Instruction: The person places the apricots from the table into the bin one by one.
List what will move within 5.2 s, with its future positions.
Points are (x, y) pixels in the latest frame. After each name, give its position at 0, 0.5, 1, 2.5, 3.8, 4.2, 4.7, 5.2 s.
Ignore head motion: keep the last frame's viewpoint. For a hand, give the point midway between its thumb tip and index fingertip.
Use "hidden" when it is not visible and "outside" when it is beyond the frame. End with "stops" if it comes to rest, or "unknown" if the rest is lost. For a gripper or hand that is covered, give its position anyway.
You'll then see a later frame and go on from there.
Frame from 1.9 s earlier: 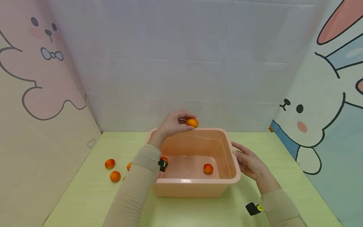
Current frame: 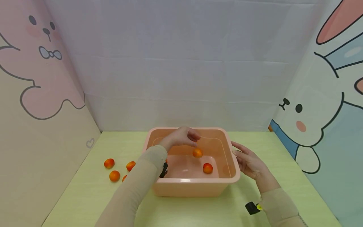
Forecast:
yellow-orange apricot: (197, 153) (197, 162) stops
left hand: (198, 143) (202, 140) (204, 131) (141, 102) (114, 135) (114, 143) (113, 149) (110, 154)

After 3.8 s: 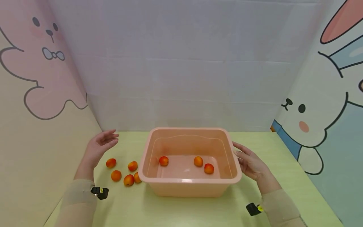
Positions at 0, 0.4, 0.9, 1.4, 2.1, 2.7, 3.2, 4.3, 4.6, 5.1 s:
red-orange apricot: (111, 163) (111, 163) (111, 163) (111, 163) (111, 163) (111, 163) (108, 163) (114, 149) (118, 145) (126, 140)
left hand: (116, 135) (116, 143) (114, 149) (112, 153) (113, 159) (112, 164) (109, 163) (115, 148) (119, 145) (127, 139)

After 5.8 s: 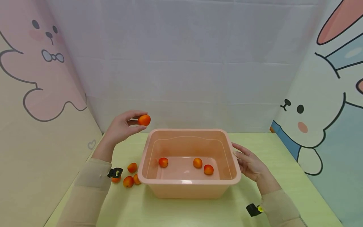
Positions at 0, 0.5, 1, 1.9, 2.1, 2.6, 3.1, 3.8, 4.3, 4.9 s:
red-orange apricot: (144, 120) (163, 111) (180, 114) (200, 129) (202, 133) (202, 141) (202, 147) (200, 154) (197, 172) hidden
left hand: (146, 121) (164, 113) (181, 116) (201, 130) (203, 134) (203, 142) (203, 149) (201, 156) (201, 154) (200, 141)

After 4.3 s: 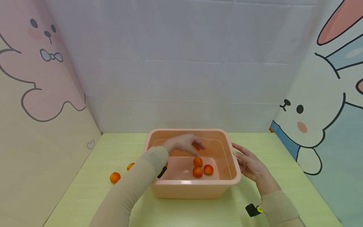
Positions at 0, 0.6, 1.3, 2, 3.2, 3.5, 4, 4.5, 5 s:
left hand: (201, 154) (200, 141) (186, 125) (152, 118) (116, 143) (115, 151) (113, 165) (116, 170) (117, 175)

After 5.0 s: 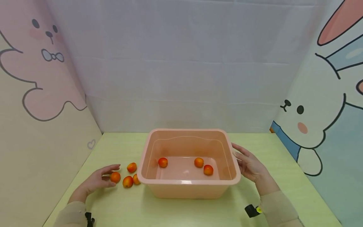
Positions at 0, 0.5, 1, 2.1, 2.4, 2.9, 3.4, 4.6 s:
orange apricot: (115, 177) (115, 178) (112, 175) (116, 157) (119, 150) (126, 137) (137, 122) (184, 120)
left hand: (117, 175) (117, 177) (114, 175) (117, 156) (120, 150) (127, 138) (138, 122) (185, 121)

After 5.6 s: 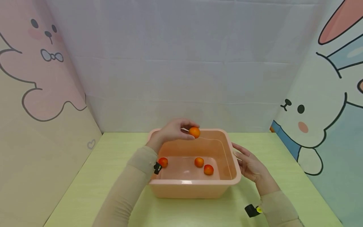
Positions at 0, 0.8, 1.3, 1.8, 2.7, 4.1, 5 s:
orange apricot: (195, 132) (194, 142) (194, 146) (160, 176) stops
left hand: (196, 133) (196, 143) (196, 147) (196, 144) (188, 117) (139, 119) (130, 150)

